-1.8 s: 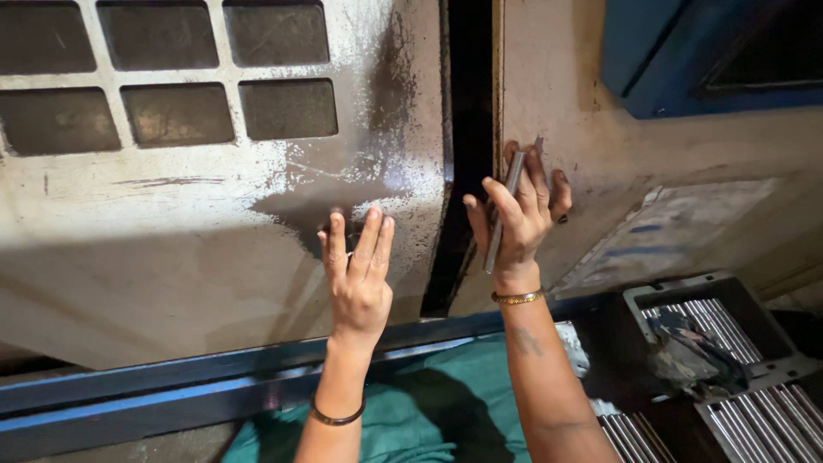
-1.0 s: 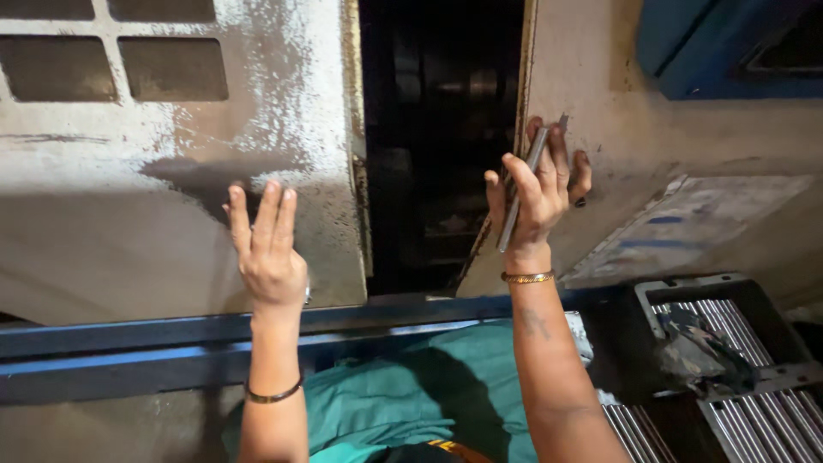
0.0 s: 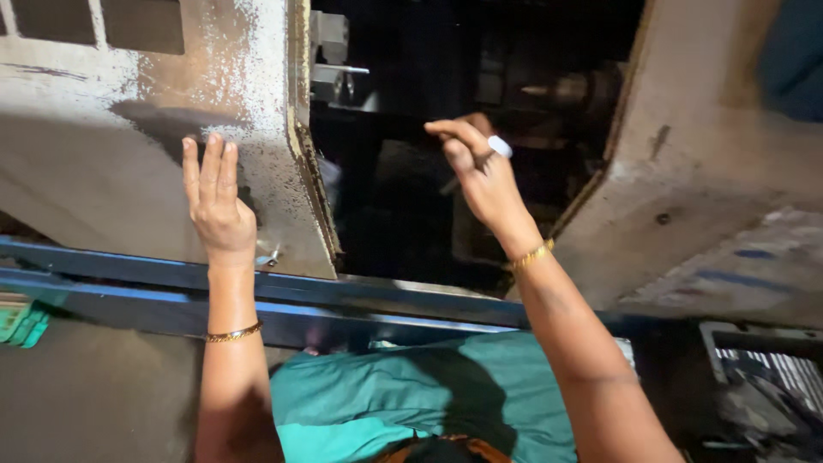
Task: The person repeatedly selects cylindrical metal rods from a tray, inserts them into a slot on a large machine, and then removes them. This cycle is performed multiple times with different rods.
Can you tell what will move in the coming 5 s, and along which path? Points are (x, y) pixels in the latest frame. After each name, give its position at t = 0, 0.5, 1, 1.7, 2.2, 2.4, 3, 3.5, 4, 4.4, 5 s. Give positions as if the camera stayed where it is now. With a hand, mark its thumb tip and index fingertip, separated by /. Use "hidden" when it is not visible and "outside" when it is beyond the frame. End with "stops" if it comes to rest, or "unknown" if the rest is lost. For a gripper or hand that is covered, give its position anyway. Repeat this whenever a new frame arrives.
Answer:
sliding machine door with grid window: (112, 113) (92, 111) (86, 114) (83, 111) (83, 109) (83, 109) (88, 105) (85, 105) (86, 105) (87, 106) (80, 102)
cylindrical metal rod: (473, 165) (391, 107) (410, 69) (399, 50) (368, 50) (355, 40) (359, 43) (361, 45) (363, 43) (363, 53) (367, 60)
cylindrical metal rod: (345, 69) (345, 69) (394, 75) (382, 73) (416, 70) (382, 55) (367, 61) (366, 66) (369, 66) (368, 74) (366, 82)
right hand: (448, 144)/(434, 133) (395, 84)/(389, 76) (454, 70)/(428, 65) (438, 52)/(406, 61) (410, 69)/(413, 80) (380, 64)/(404, 53) (355, 71)/(399, 60) (350, 80)/(401, 57) (351, 84)/(400, 60) (351, 87)/(396, 63) (346, 91)/(397, 62)

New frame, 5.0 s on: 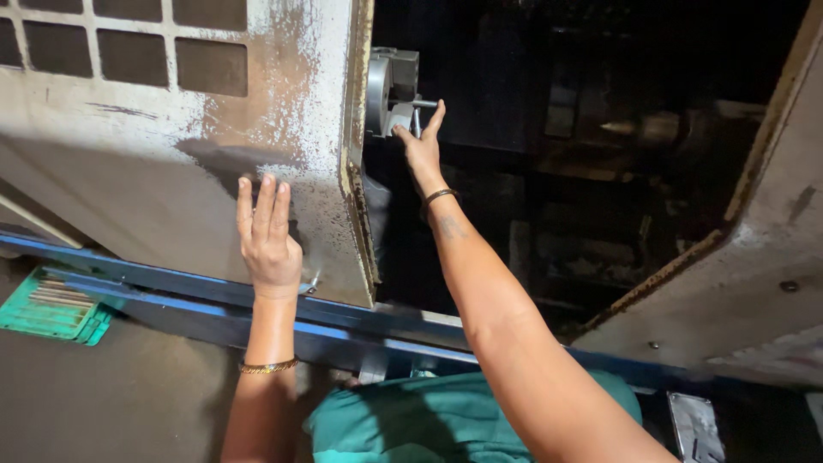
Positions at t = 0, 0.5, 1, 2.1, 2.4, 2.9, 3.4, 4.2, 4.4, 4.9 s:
sliding machine door with grid window: (174, 144) (190, 147) (215, 161) (361, 163) (382, 164) (387, 160) (399, 185) stops
cylindrical metal rod: (419, 103) (407, 119) (407, 119) hidden hidden hidden hidden hidden hidden hidden
cylindrical metal rod: (417, 122) (425, 154) (621, 157) outside (648, 195) (604, 208) (772, 239) (564, 356) (575, 373) (584, 376)
left hand: (271, 216)/(285, 185) (276, 212)/(290, 177) (275, 217)/(286, 184) (458, 241)/(488, 217) (484, 249)/(524, 232) (503, 249)/(534, 233) (496, 292)/(528, 267) (555, 362)/(559, 339) (573, 383)/(571, 354) (590, 379)/(580, 369)
right hand: (397, 128)/(446, 100) (406, 154)/(412, 149) (599, 176)/(591, 149) outside (618, 196)/(655, 138) (582, 209)/(623, 143) (739, 214)/(740, 192) (555, 363)/(551, 344) (558, 374)/(550, 355) (566, 376)/(558, 363)

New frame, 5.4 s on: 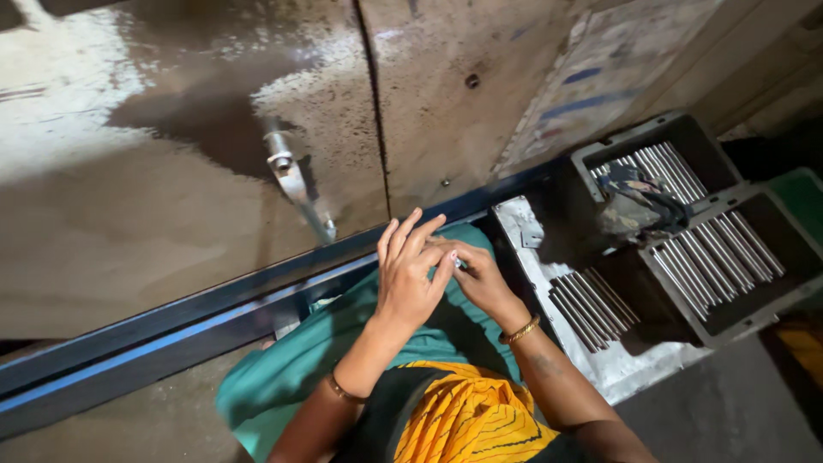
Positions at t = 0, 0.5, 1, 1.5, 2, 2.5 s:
cylindrical metal rod: (457, 260) (526, 239) (526, 232) (531, 230) (499, 239) (497, 239)
small flat metal gauge: (531, 237) (520, 242) (514, 239) (509, 234) (491, 237) (491, 238)
left hand: (453, 256)/(448, 249) (519, 249)/(525, 227) (511, 250)/(520, 240) (507, 235)/(511, 224) (492, 214)/(500, 225) (494, 214)/(498, 227)
right hand: (442, 260)/(433, 249) (521, 244)/(522, 237) (520, 239)/(533, 239) (514, 240)/(516, 235) (509, 244)/(503, 243) (507, 245)/(503, 250)

